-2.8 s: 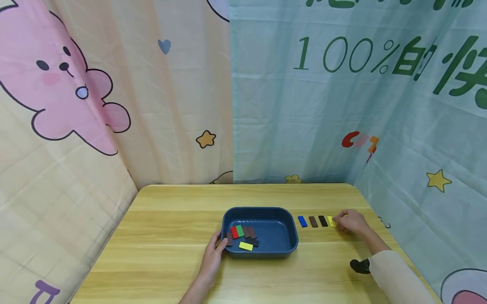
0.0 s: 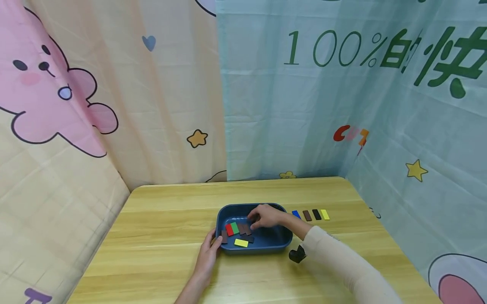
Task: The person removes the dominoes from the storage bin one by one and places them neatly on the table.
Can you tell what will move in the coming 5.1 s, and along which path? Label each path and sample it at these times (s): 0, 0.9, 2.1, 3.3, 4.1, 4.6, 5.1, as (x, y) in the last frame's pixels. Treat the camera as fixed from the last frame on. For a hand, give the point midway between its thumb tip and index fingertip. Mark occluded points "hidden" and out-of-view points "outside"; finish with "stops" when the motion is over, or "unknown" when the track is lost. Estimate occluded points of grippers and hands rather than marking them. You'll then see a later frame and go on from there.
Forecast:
brown domino: (247, 229) (248, 227) (266, 220) (302, 235) stops
right hand: (248, 225) (245, 229) (263, 219) (299, 233) (301, 237) (301, 234) (298, 223)

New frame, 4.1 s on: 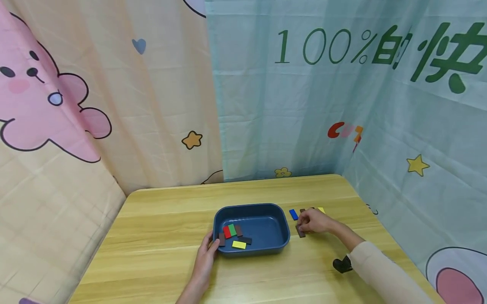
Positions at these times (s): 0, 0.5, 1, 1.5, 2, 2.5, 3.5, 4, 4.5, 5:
brown domino: (238, 230) (238, 230) (238, 230) (238, 230) (238, 230) (238, 230) (238, 230) (238, 230) (241, 228) (245, 221)
right hand: (298, 230) (298, 227) (294, 217) (286, 211) (268, 209) (254, 213) (238, 226) (236, 232) (238, 225) (242, 219)

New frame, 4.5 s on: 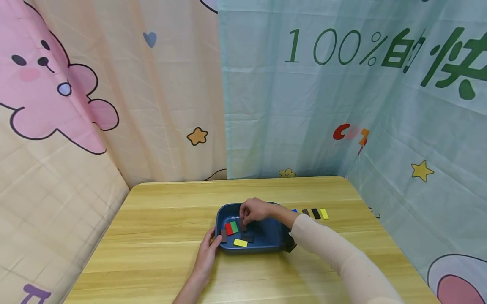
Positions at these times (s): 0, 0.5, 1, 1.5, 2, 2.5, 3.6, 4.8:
brown domino: (243, 225) (248, 219) (258, 213) (267, 210) (282, 210) (296, 212) (314, 232) (313, 231)
right hand: (241, 222) (245, 216) (255, 210) (265, 208) (278, 207) (293, 209) (311, 231) (303, 218)

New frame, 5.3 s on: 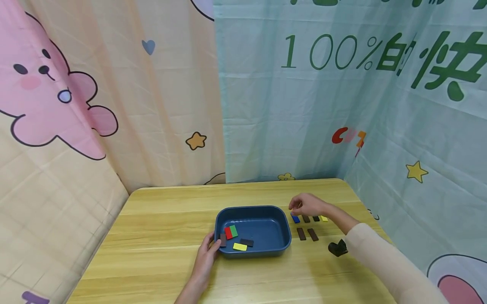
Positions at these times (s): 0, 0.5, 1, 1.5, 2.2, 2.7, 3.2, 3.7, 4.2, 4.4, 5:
green domino: (234, 231) (234, 231) (234, 231) (234, 231) (234, 231) (233, 233) (238, 226) (245, 221) (259, 216) (265, 215) (275, 215)
right hand: (289, 213) (273, 213) (256, 215) (238, 220) (230, 231) (233, 231) (235, 223) (240, 218) (254, 212) (259, 211) (270, 210)

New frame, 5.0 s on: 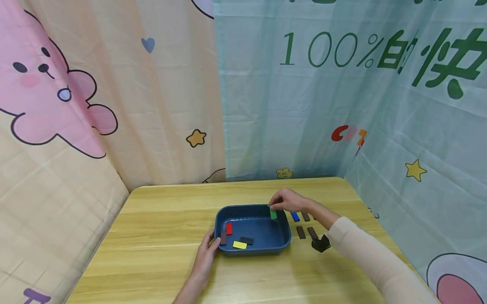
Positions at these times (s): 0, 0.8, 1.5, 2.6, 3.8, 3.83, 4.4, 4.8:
green domino: (273, 214) (294, 215) (319, 228) (323, 233) stops
right hand: (268, 208) (290, 210) (316, 225) (319, 228) (289, 209) (288, 208) (265, 211) (248, 217)

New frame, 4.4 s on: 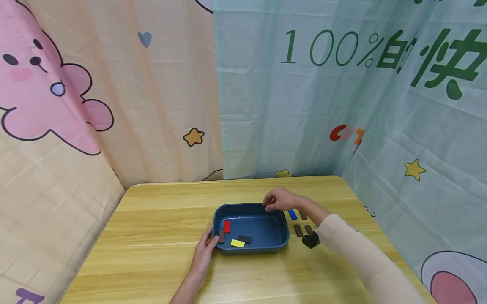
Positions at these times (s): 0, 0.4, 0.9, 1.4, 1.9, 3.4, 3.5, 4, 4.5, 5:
red domino: (228, 226) (228, 226) (228, 226) (227, 226) (229, 227) (249, 219) (252, 219) (271, 215) (290, 213) (314, 218)
right hand: (263, 209) (246, 215) (230, 222) (225, 229) (227, 226) (245, 218) (249, 217) (268, 212) (287, 210) (312, 217)

